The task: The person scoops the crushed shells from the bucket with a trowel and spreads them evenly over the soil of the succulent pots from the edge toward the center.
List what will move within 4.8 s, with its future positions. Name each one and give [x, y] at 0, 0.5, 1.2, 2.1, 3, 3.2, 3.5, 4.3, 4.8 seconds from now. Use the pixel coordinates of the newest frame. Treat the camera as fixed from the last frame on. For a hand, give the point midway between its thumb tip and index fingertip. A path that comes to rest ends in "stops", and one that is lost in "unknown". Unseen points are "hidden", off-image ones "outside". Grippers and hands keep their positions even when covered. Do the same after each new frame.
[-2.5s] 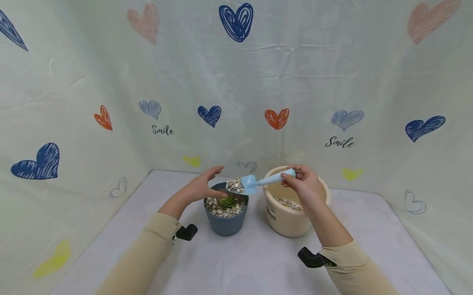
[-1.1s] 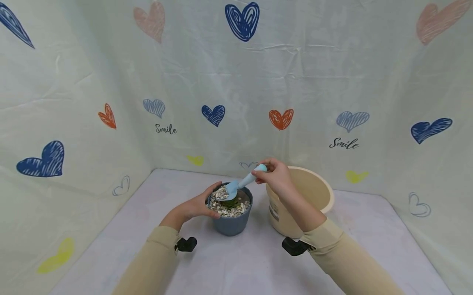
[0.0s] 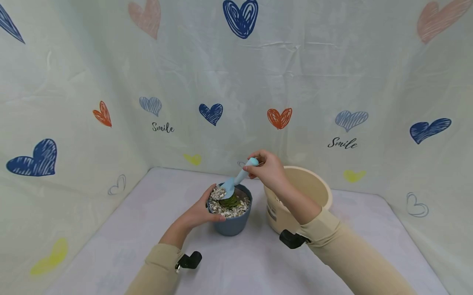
light blue plastic trowel: [236, 180] [236, 180] [236, 179] [238, 177] [247, 176] [259, 175] [285, 172] [313, 194] [315, 199]
right hand: [243, 164] [243, 163] [241, 162] [245, 160] [258, 161] [274, 161] [304, 162] [322, 182] [318, 189]

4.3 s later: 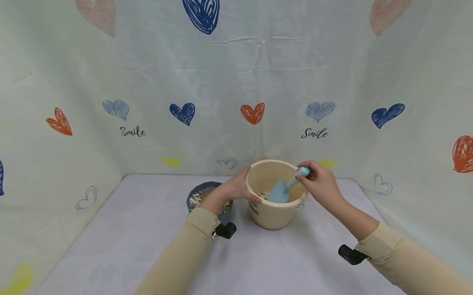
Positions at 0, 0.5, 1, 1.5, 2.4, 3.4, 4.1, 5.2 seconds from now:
light blue plastic trowel: [289, 186] [292, 191] [290, 194] [287, 196] [285, 194] [290, 191] [288, 183] [260, 174]
right hand: [297, 173] [294, 180] [293, 187] [290, 188] [296, 183] [312, 180] [315, 174] [285, 163]

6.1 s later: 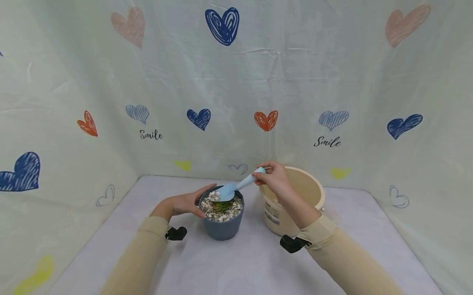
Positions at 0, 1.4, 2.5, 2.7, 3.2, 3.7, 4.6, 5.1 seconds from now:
light blue plastic trowel: [238, 186] [234, 182] [240, 181] [252, 178] [297, 174] [303, 189] [292, 194] [293, 199]
right hand: [254, 172] [242, 165] [248, 163] [264, 162] [315, 160] [316, 175] [304, 189] [306, 195]

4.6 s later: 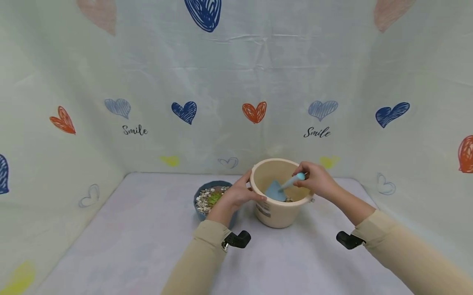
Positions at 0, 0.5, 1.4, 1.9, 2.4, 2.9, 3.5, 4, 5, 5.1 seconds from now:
light blue plastic trowel: [283, 187] [283, 193] [285, 192] [286, 190] [288, 188] [291, 184] [288, 171] [257, 174] [232, 180] [232, 180]
left hand: [257, 183] [257, 183] [257, 184] [257, 183] [257, 184] [253, 182] [226, 170] [204, 180] [204, 194] [204, 195]
right hand: [294, 182] [297, 188] [298, 179] [304, 177] [309, 175] [317, 171] [314, 161] [281, 160] [249, 166] [247, 167]

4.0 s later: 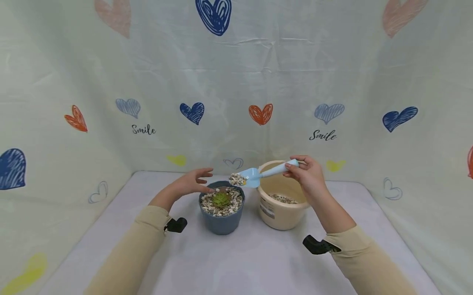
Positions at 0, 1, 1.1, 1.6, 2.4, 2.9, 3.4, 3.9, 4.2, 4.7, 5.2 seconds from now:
light blue plastic trowel: [262, 175] [237, 181] [237, 181] [235, 182] [232, 181] [231, 181] [231, 179] [232, 178] [232, 177] stops
left hand: [210, 180] [209, 194] [210, 194] [212, 197] [211, 198] [212, 199] [211, 200] [212, 201] stops
right hand: [287, 162] [255, 167] [253, 168] [250, 166] [243, 162] [239, 160] [238, 157] [238, 157] [238, 157] [242, 156] [245, 156]

